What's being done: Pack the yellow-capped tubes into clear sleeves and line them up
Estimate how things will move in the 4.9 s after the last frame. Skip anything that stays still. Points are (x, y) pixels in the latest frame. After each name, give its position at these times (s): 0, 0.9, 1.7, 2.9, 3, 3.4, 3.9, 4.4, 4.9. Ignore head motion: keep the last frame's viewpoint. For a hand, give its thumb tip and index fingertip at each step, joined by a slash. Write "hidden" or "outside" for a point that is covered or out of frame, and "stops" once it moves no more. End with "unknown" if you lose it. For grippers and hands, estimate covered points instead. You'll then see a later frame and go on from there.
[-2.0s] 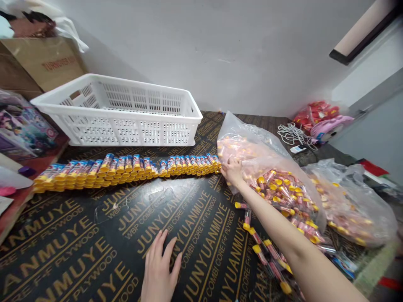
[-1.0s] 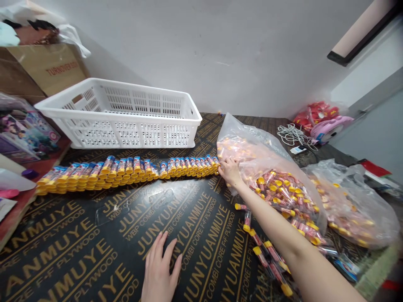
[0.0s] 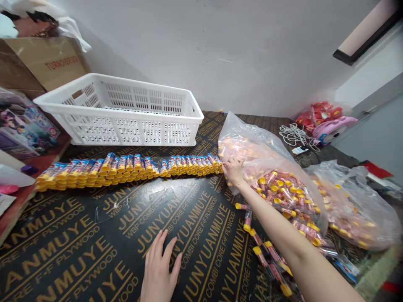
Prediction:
yellow-capped pink tube: (242, 206) hidden hidden hidden hidden hidden (220, 269) outside outside
clear sleeve with blue top: hidden hidden hidden outside outside outside outside outside (182, 289)
left hand: (176, 254)/(176, 239) (222, 295)/(221, 294) (215, 287)/(218, 288) outside outside outside outside (183, 299)/(179, 300) (175, 283)/(175, 290)
right hand: (223, 165)/(223, 167) (228, 190)/(224, 185) (217, 164)/(217, 165) (244, 233)/(237, 226) (245, 234)/(236, 231) (241, 232)/(235, 232) (231, 252)/(228, 232) outside/(223, 287) outside

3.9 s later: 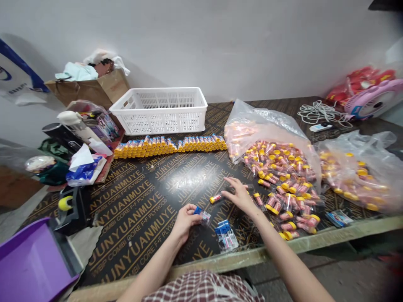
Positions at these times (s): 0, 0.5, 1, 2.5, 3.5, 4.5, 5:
yellow-capped pink tube: (216, 199) (213, 199) (199, 212) (206, 222) (184, 192) stops
clear sleeve with blue top: (203, 215) (190, 206) (189, 200) (205, 216) (185, 191) stops
yellow-capped pink tube: hidden hidden hidden (240, 188) (240, 186) (218, 196) (212, 200)
clear sleeve with blue top: hidden hidden hidden hidden (223, 229) (201, 198) (196, 195)
left hand: (206, 216)/(199, 210) (190, 200)/(188, 203) (186, 195)/(185, 198) (210, 213)/(210, 214) (220, 232)/(217, 231) (203, 199)/(199, 196) (191, 189)/(192, 193)
right hand: (224, 190)/(223, 180) (216, 203)/(211, 194) (210, 223)/(203, 214) (215, 232)/(210, 201) (238, 187)/(237, 175) (227, 206)/(225, 199) (222, 214)/(217, 204)

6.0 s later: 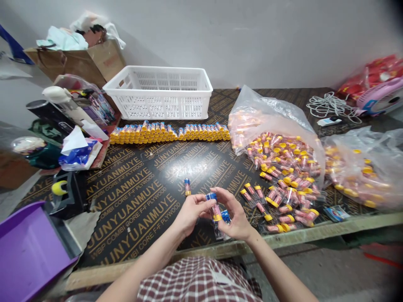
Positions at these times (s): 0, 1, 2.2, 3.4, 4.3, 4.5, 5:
yellow-capped pink tube: (215, 211) (213, 207) (181, 185) stops
clear sleeve with blue top: (213, 205) (211, 201) (181, 183) stops
yellow-capped pink tube: hidden (247, 196) (244, 193) (232, 189) (212, 195) (205, 199) (207, 207)
clear sleeve with blue top: hidden hidden hidden (215, 208) (192, 188) (193, 189) (205, 200)
left hand: (218, 201)/(216, 203) (214, 199)/(213, 203) (208, 198)/(204, 199) (214, 202)/(208, 203) (189, 180)/(188, 184) (189, 180)/(188, 184) (211, 199)/(209, 196)
right hand: (219, 220)/(216, 190) (217, 218)/(215, 188) (243, 194)/(242, 186) (236, 194)/(234, 189) (220, 209)/(216, 197) (215, 213)/(208, 201) (215, 213)/(213, 189)

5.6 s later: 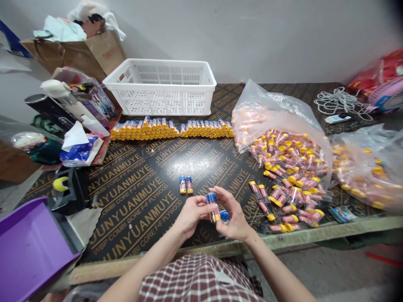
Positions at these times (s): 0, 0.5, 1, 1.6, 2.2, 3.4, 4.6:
yellow-capped pink tube: (214, 211) (174, 185) stops
clear sleeve with blue top: (212, 205) (174, 183) stops
yellow-capped pink tube: (255, 190) (255, 190) (252, 184) (238, 188) (222, 189) (216, 211) (168, 186)
clear sleeve with blue top: hidden hidden (223, 219) (224, 221) (200, 182) (214, 204) (169, 184)
left hand: (219, 207)/(216, 203) (181, 180)/(171, 174) (219, 219)/(217, 218) (218, 214)/(214, 214) (200, 179)/(197, 181) (222, 206)/(220, 202) (214, 206)/(209, 206)
right hand: (217, 219)/(216, 189) (234, 195)/(235, 182) (249, 183)/(248, 176) (236, 190)/(233, 185) (231, 201)/(228, 193) (223, 220)/(216, 189) (256, 200)/(257, 193)

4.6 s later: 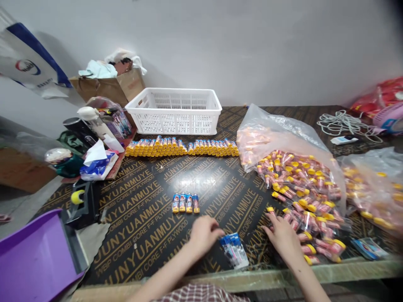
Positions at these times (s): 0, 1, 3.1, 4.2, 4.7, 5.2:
yellow-capped pink tube: hidden hidden hidden (237, 224) (234, 217) (217, 221)
clear sleeve with blue top: hidden (222, 236) (225, 239) (213, 237) (203, 219) (197, 212)
left hand: (221, 228)/(216, 228) (222, 230)/(214, 225) (227, 233)/(222, 232) (213, 232)/(211, 227) (202, 215)/(200, 214) (191, 205)/(191, 208)
right hand: (266, 224)/(266, 216) (246, 213)/(244, 206) (337, 216)/(338, 208) (232, 221)/(233, 206) (236, 226)/(232, 208) (223, 232)/(218, 221)

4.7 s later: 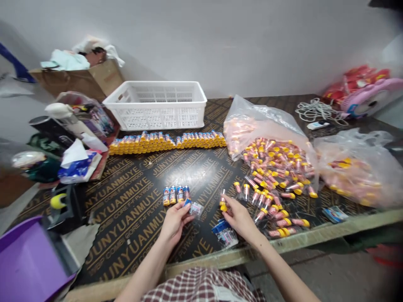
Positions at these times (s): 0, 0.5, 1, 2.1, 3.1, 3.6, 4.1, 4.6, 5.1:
yellow-capped pink tube: (223, 202) (205, 207) (197, 212) (155, 201) stops
clear sleeve with blue top: (193, 207) (188, 201) (191, 202) (155, 197) stops
yellow-capped pink tube: hidden (212, 196) (212, 196) (212, 196) (223, 196) (219, 197) (214, 201) (203, 208) (208, 218)
clear sleeve with blue top: hidden hidden hidden hidden (220, 227) (203, 205) (198, 197) (196, 197) (208, 213)
left hand: (192, 204)/(191, 203) (182, 195)/(182, 198) (195, 204)/(194, 201) (170, 193)/(164, 198) (216, 229)/(214, 228) (204, 206)/(198, 202) (193, 192)/(192, 197) (202, 200)/(199, 195) (212, 211)/(212, 214)
right hand: (226, 211)/(221, 195) (212, 216)/(206, 206) (209, 219)/(202, 201) (216, 212)/(223, 184) (226, 197)/(223, 191) (226, 205)/(225, 197) (224, 213)/(219, 203) (216, 215)/(208, 204) (215, 225)/(209, 197)

